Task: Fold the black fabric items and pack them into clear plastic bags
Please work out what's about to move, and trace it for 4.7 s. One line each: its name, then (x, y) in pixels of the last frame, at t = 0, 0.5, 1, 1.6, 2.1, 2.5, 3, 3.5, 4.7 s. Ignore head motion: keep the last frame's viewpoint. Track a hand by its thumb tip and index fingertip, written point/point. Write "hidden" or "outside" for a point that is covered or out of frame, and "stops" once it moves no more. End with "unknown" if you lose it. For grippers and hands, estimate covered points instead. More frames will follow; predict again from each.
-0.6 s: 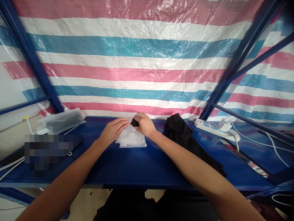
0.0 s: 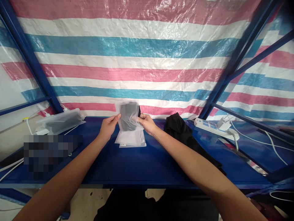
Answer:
clear plastic zip bag: (128, 117) (129, 114) (125, 116) (128, 121) (132, 132) (133, 133) (133, 133) (134, 133) (135, 132)
black fabric item: (130, 116) (135, 114) (147, 110) (162, 108) (190, 91) (195, 125) (182, 131) stops
left hand: (121, 116)/(122, 119) (119, 113)/(120, 118) (116, 112)/(115, 117) (121, 117)/(116, 110) (129, 127)/(130, 123) (129, 127)/(130, 125) (134, 132)/(134, 128) (138, 137)/(137, 128) (140, 143)/(139, 133)
right hand: (133, 118)/(132, 118) (142, 112)/(139, 112) (159, 107)/(157, 106) (170, 102)/(167, 102) (205, 82)/(213, 85) (194, 108)/(210, 102) (175, 136)/(176, 130) (137, 128)/(134, 125) (141, 123)/(140, 120)

